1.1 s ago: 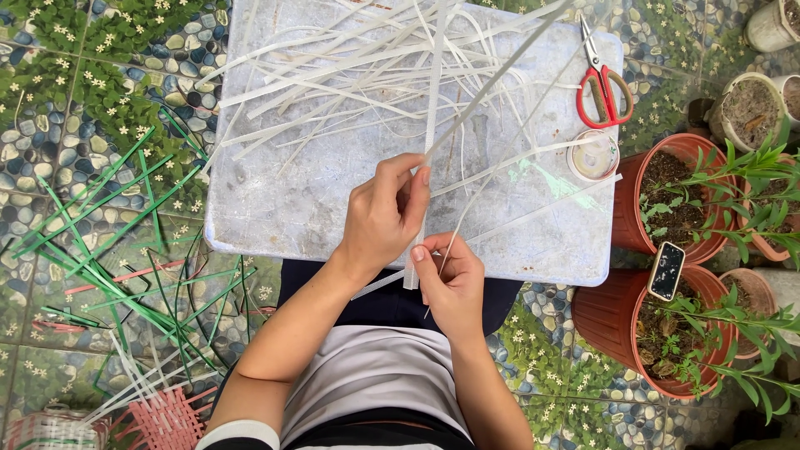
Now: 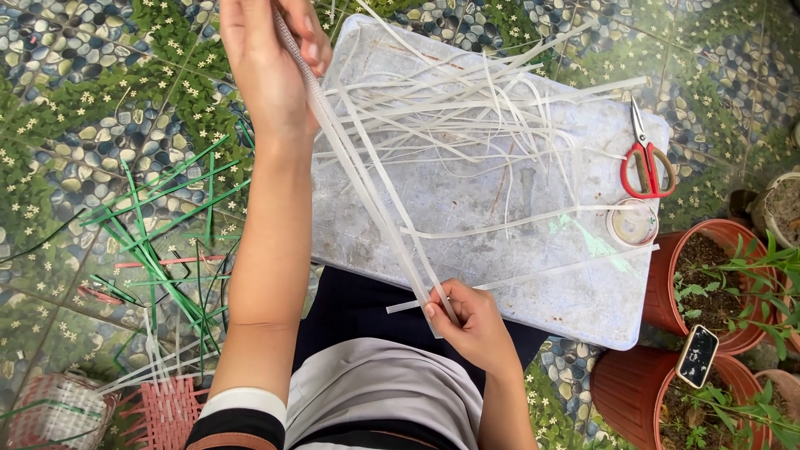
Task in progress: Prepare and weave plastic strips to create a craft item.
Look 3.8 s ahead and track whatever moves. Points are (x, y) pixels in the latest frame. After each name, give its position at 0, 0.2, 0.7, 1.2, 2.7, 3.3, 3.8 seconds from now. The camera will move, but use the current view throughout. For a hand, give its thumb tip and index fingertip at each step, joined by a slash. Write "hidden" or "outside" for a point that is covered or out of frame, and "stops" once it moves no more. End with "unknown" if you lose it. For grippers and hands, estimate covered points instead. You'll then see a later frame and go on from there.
bunch of translucent white plastic strips: (350, 156) (344, 150) (371, 156) (385, 161) (421, 146) (417, 145) (411, 144)
left hand: outside/(295, 17) outside/(294, 22) (332, 63)/(365, 79) (359, 83)/(356, 34) (388, 34)/(405, 21) (363, 32)/(370, 4) (363, 30)/(378, 19)
right hand: (428, 308)/(434, 314) (427, 306)/(432, 313) (435, 299)/(440, 308) (431, 304)/(437, 310) (439, 249)/(452, 234) (431, 261)/(449, 273) (453, 256)/(443, 259)

